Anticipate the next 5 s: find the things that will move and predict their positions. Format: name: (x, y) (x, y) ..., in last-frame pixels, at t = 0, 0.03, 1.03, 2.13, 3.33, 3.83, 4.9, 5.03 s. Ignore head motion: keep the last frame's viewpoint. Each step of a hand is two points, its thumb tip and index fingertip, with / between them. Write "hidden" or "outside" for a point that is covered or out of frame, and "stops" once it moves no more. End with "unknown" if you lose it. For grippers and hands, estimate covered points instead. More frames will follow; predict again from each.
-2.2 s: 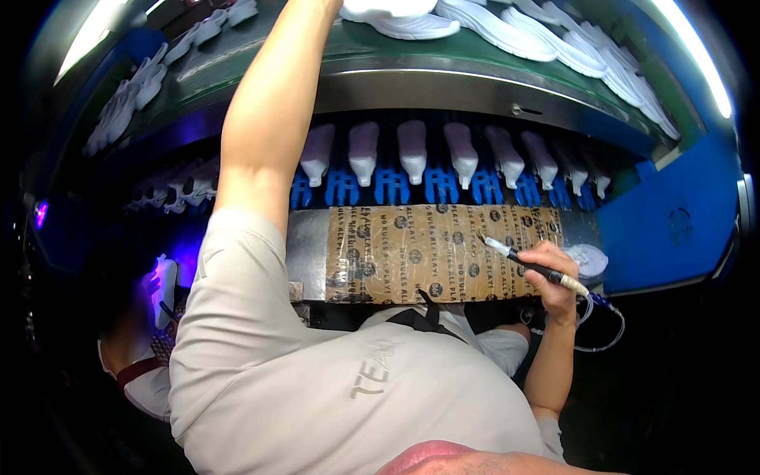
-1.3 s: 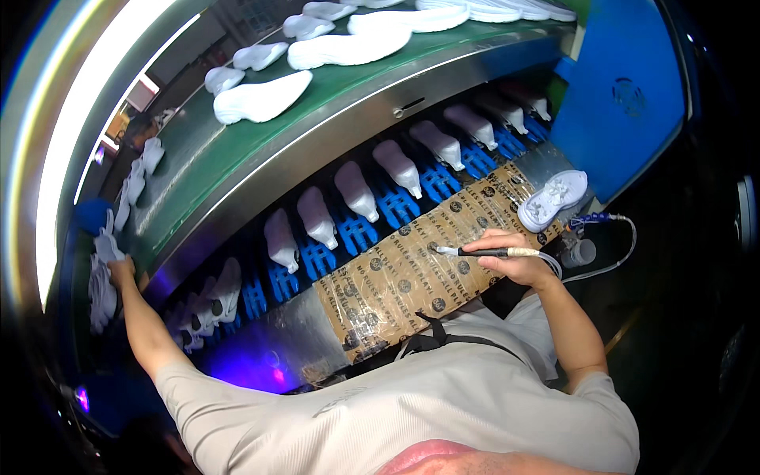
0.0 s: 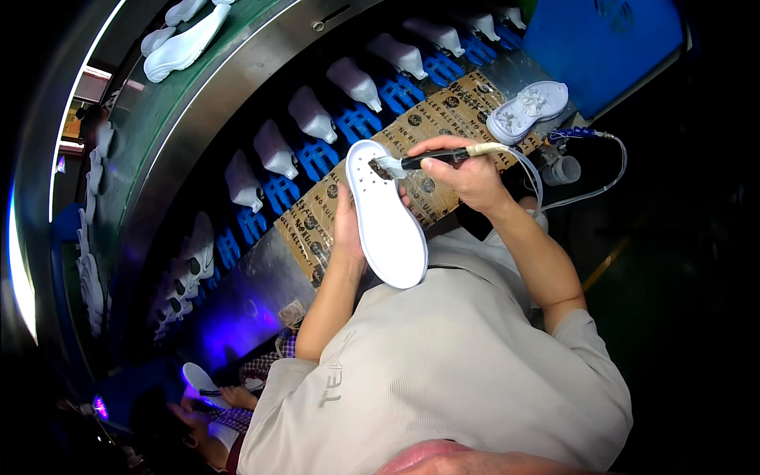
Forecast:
glue brush with hose: (437, 157) (428, 156) (399, 184) (421, 190) (442, 146) (420, 156) (418, 172) (421, 172)
white shoe sole: (386, 216) (386, 210) (324, 149) (361, 156) (256, 132) (146, 97) stops
left hand: (339, 182)/(390, 172) (340, 179)/(391, 170) (276, 128)/(320, 100) (375, 100)/(381, 112) (203, 85)/(248, 79) (123, 142)/(115, 143) (122, 142)/(106, 157) (118, 164)/(103, 179)
right hand: (426, 161)/(415, 148) (419, 163)/(407, 151) (389, 204)/(370, 187) (413, 206)/(390, 196) (429, 163)/(406, 146) (415, 165)/(405, 150) (412, 177)/(403, 163) (413, 178)/(403, 164)

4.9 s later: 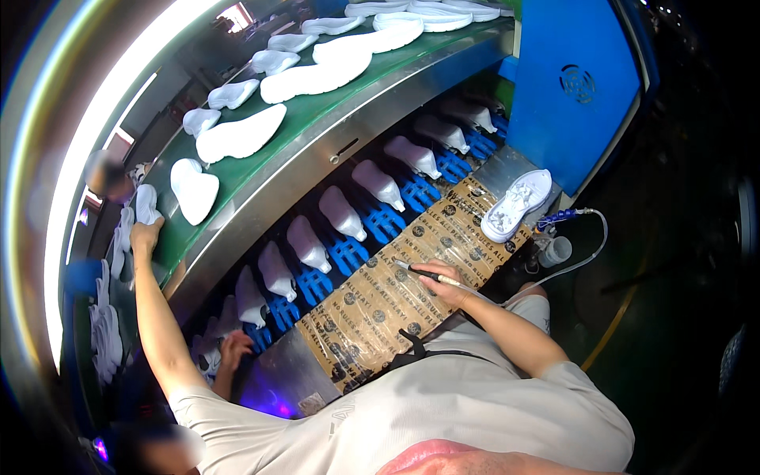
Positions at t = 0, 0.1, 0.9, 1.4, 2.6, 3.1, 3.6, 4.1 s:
glue brush with hose: (430, 275) (433, 275) (449, 258) (392, 295) (408, 310) (420, 295) (425, 284) (439, 279)
white shoe sole: (147, 204) (155, 216) (382, 332) (376, 306) (366, 248) (377, 276) (345, 303) (296, 267)
left hand: (162, 216)/(145, 224) (159, 236)/(142, 244) (338, 315)/(375, 297) (327, 289)/(359, 267) (327, 215)/(368, 211) (385, 235)/(385, 244) (359, 255)/(362, 265) (258, 222)/(307, 227)
right hand: (425, 280)/(416, 268) (425, 280)/(417, 269) (441, 264)/(434, 253) (388, 306)/(374, 297) (402, 329)/(382, 318) (412, 309)/(394, 300) (419, 300)/(399, 292) (435, 294)/(416, 283)

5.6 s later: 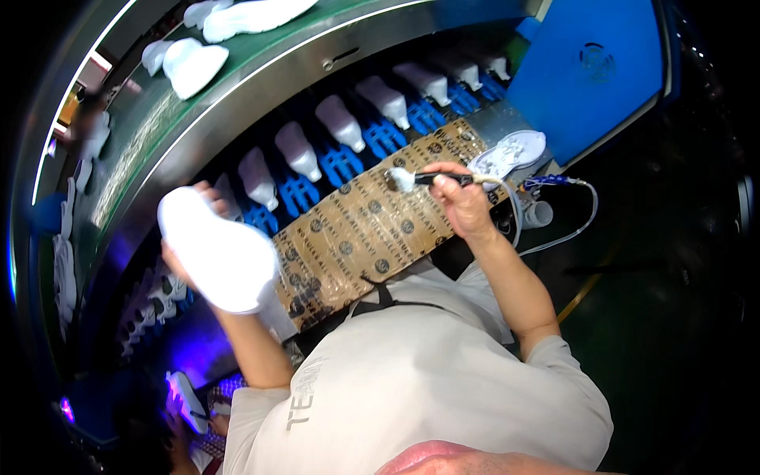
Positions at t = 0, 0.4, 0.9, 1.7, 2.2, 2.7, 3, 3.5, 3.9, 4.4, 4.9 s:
glue brush with hose: (442, 179) (402, 205) (369, 243) (383, 265) (381, 243) (395, 226) (403, 222) (416, 189) (409, 200) (408, 220) (421, 220)
white shoe sole: (218, 251) (358, 256) (341, 226) (296, 177) (345, 188) (319, 216) (307, 220) (244, 175) (149, 101) stops
white shoe sole: hidden hidden hidden hidden hidden hidden hidden hidden hidden (90, 127) (91, 161)
left hand: (169, 242)/(199, 188) (310, 222)/(363, 211) (287, 196)/(333, 175) (230, 131)/(312, 114) (354, 124)/(362, 144) (347, 149)/(350, 171) (333, 157)/(335, 179) (203, 113)/(251, 110) (99, 136)/(94, 140) (99, 127)/(86, 135) (86, 182)/(73, 196)
right hand: (435, 183)/(426, 169) (391, 211)/(379, 200) (359, 252)/(341, 240) (374, 288)/(353, 278) (374, 259)/(353, 249) (391, 247)/(368, 236) (400, 240)/(375, 234) (405, 207)/(389, 188) (398, 211)/(389, 195) (396, 230)/(385, 213) (411, 229)/(398, 211)

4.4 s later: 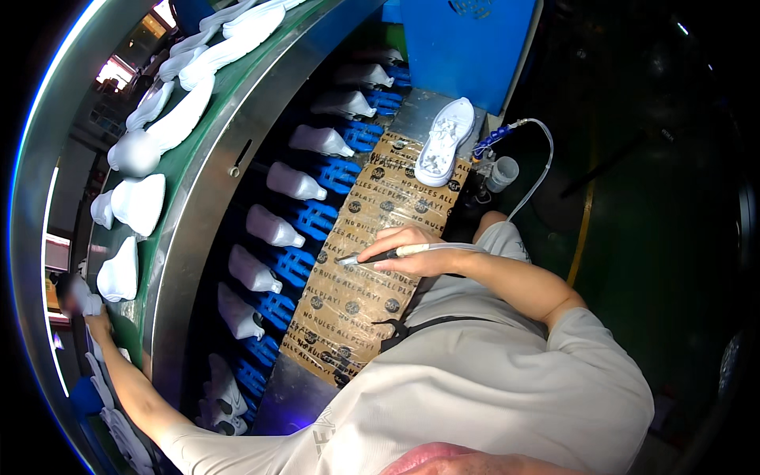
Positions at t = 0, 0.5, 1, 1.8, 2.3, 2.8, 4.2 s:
glue brush with hose: (382, 255) (392, 249) (389, 224) (346, 283) (361, 318) (378, 317) (376, 256)
white shoe sole: (88, 303) (105, 333) (253, 361) (346, 295) (311, 292) (267, 285) (312, 297)
left hand: (96, 300)/(88, 311) (110, 353)/(105, 368) (192, 402)/(188, 358) (285, 302)/(307, 266) (258, 300)/(282, 257) (202, 294)/(234, 242) (291, 253)/(301, 262)
right hand: (378, 269)/(360, 260) (389, 262)/(369, 253) (386, 235)/(374, 226) (352, 301)/(326, 296) (363, 333)/(339, 332) (380, 339)/(356, 341) (374, 276)/(349, 280)

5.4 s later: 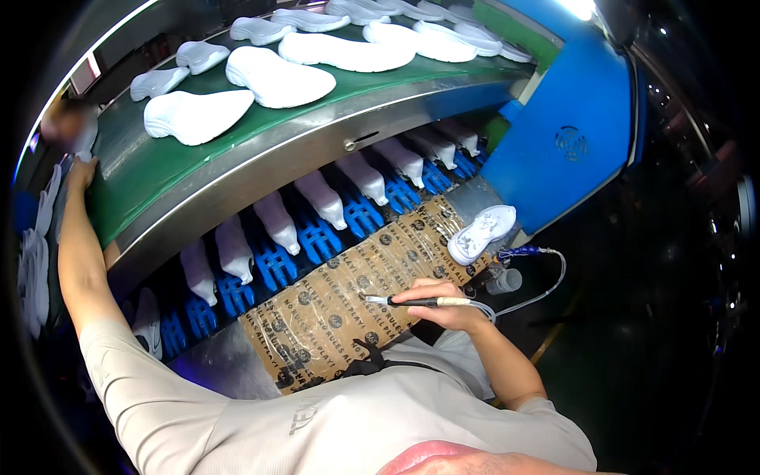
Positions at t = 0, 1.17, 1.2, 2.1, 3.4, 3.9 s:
glue brush with hose: (418, 302) (433, 282) (427, 287) (380, 316) (410, 310) (435, 308)
white shoe sole: (85, 140) (362, 339) (363, 338) (351, 296) (359, 268) (372, 289)
left hand: (90, 160)/(74, 159) (300, 299)/(347, 285) (303, 301)/(353, 289) (297, 258)/(344, 242) (364, 211)/(368, 230) (386, 235)/(382, 252)
right hand: (410, 313)/(396, 300) (426, 288)/(419, 275) (419, 292)/(411, 279) (373, 324)/(360, 312) (389, 332)/(377, 325) (423, 327)/(409, 317)

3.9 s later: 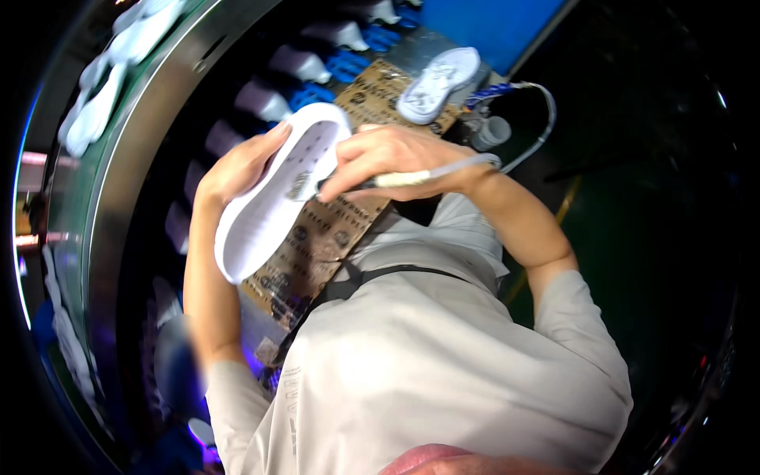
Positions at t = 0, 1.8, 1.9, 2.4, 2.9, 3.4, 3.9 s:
glue brush with hose: (359, 184) (357, 193) (359, 191) (381, 149) (352, 161) (330, 212) (336, 239)
white shoe sole: (280, 192) hidden hidden hidden (94, 120) (94, 120) hidden
white shoe sole: hidden hidden hidden (216, 267) (332, 212) (306, 210) (256, 192)
right hand: (354, 212)/(330, 206) (347, 218)/(329, 206) (348, 215)/(331, 202) (362, 165)/(350, 155) (338, 178)/(323, 163) (321, 223)/(301, 214) (327, 259)/(307, 251)

